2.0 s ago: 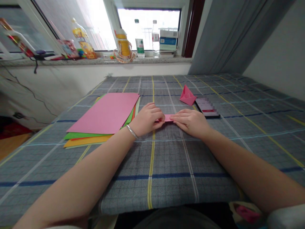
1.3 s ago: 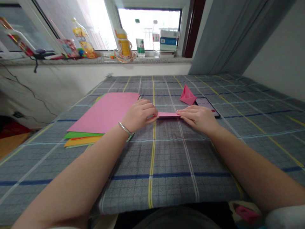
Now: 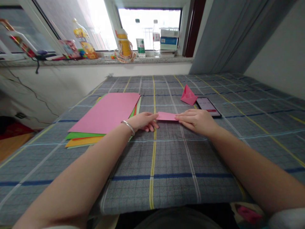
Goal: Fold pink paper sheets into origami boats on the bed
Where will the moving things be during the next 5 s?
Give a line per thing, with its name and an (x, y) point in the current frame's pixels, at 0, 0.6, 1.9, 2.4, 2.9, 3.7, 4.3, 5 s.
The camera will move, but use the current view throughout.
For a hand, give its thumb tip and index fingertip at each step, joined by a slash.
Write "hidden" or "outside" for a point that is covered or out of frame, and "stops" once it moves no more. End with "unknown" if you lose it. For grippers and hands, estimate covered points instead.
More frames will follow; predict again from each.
pink paper sheet with folds: (167, 116) (165, 111) (176, 126) (177, 128) (178, 124) (176, 123) (170, 117) (172, 116)
left hand: (160, 115)/(157, 121) (155, 120)/(155, 117) (160, 123)/(168, 118) (163, 128)/(167, 121) (163, 126)/(166, 122) (165, 122)/(165, 122) (160, 124)/(159, 124) (162, 128)/(161, 127)
right hand: (181, 122)/(174, 120) (186, 115)/(182, 114) (185, 119)/(183, 104) (186, 116)/(184, 111) (186, 114)/(185, 106) (192, 105)/(189, 106) (188, 135)/(171, 124) (175, 129)/(173, 129)

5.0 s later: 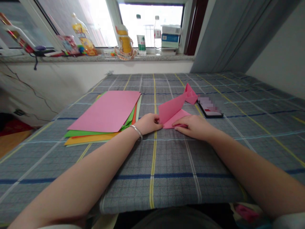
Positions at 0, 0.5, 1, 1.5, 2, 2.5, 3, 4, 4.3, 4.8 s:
pink paper sheet with folds: (173, 115) (171, 113) (171, 112) (170, 112) (171, 111) (171, 111) (168, 110) (169, 116) stops
left hand: (163, 127)/(161, 125) (163, 126)/(162, 126) (165, 124)/(161, 124) (164, 125)/(161, 122) (166, 123)/(161, 122) (165, 124)/(162, 119) (160, 115)/(153, 106) (166, 120)/(166, 114) (170, 127)/(171, 118) (170, 128)/(175, 120)
right hand: (176, 128)/(173, 128) (174, 117)/(179, 120) (174, 117)/(178, 119) (178, 116)/(179, 118) (178, 116)/(180, 118) (177, 117)/(180, 118) (178, 117)/(180, 119) (178, 120)/(181, 122) stops

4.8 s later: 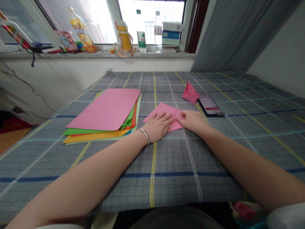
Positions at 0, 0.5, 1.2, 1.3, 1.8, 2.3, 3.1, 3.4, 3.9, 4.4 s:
left hand: (170, 127)/(175, 119) (173, 124)/(175, 118) (177, 128)/(177, 116) (177, 130)/(176, 116) (175, 131)/(175, 116) (170, 132)/(174, 117) (166, 132)/(170, 116) (164, 132)/(170, 117) (160, 134)/(168, 116) (173, 130)/(172, 129)
right hand: (178, 118)/(182, 119) (178, 118)/(181, 118) (176, 125)/(178, 122) (176, 126)/(179, 122) (179, 129)/(185, 119) (184, 129)/(192, 122) (192, 128)/(206, 130) (197, 127)/(208, 129) (179, 131)/(177, 126) (178, 127)/(177, 128)

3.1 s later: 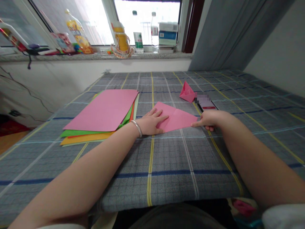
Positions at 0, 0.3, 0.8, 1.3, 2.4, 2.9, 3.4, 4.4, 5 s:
pink paper sheet with folds: (172, 118) (171, 118) (169, 118) (168, 114) (170, 113) (170, 113) (167, 111) stops
left hand: (163, 132)/(168, 116) (162, 132)/(167, 117) (158, 134)/(166, 116) (170, 130)/(169, 128) (169, 121)/(166, 123) (168, 119)/(165, 120) (160, 114)/(159, 115) (165, 120)/(165, 120) (169, 120)/(166, 121)
right hand: (190, 127)/(203, 129) (194, 126)/(205, 128) (176, 130)/(174, 125) (174, 126)/(174, 127) (175, 122)/(178, 124) (178, 120)/(182, 121) (184, 116)/(186, 118) (173, 119)/(176, 119) (171, 119)/(174, 121)

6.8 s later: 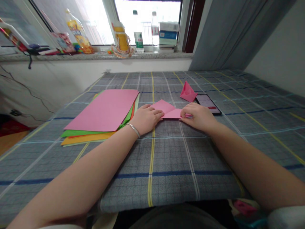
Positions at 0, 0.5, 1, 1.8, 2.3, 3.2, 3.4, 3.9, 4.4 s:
pink paper sheet with folds: (168, 111) (167, 111) (165, 110) (175, 106) (168, 98) (171, 113) (171, 117) (171, 119) (173, 120)
left hand: (163, 119)/(164, 115) (161, 122)/(163, 118) (164, 122)/(163, 120) (165, 113)/(168, 113) (161, 104)/(168, 107) (154, 109)/(140, 94) (153, 113)/(148, 97) (155, 116)/(154, 106) (172, 130)/(170, 116)
right hand: (182, 118)/(184, 119) (187, 116)/(188, 116) (187, 115)/(189, 116) (184, 119)/(183, 112) (181, 111)/(179, 109) (184, 113)/(184, 115) (184, 117)/(185, 118) (184, 119)/(184, 117) (184, 120)/(184, 117)

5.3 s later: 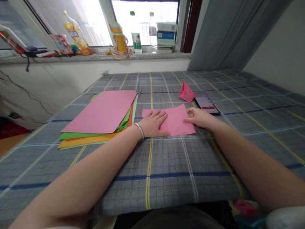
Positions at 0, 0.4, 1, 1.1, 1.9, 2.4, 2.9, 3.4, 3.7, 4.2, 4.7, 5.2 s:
left hand: (170, 134)/(168, 115) (168, 131)/(168, 124) (166, 125)/(169, 116) (166, 126)/(167, 115) (168, 130)/(170, 116) (166, 137)/(167, 115) (165, 135)/(164, 112) unknown
right hand: (183, 121)/(183, 117) (183, 122)/(183, 111) (189, 123)/(179, 110) (188, 123)/(179, 116) (185, 130)/(180, 131) (177, 120)/(181, 123) (174, 119)/(177, 120) stops

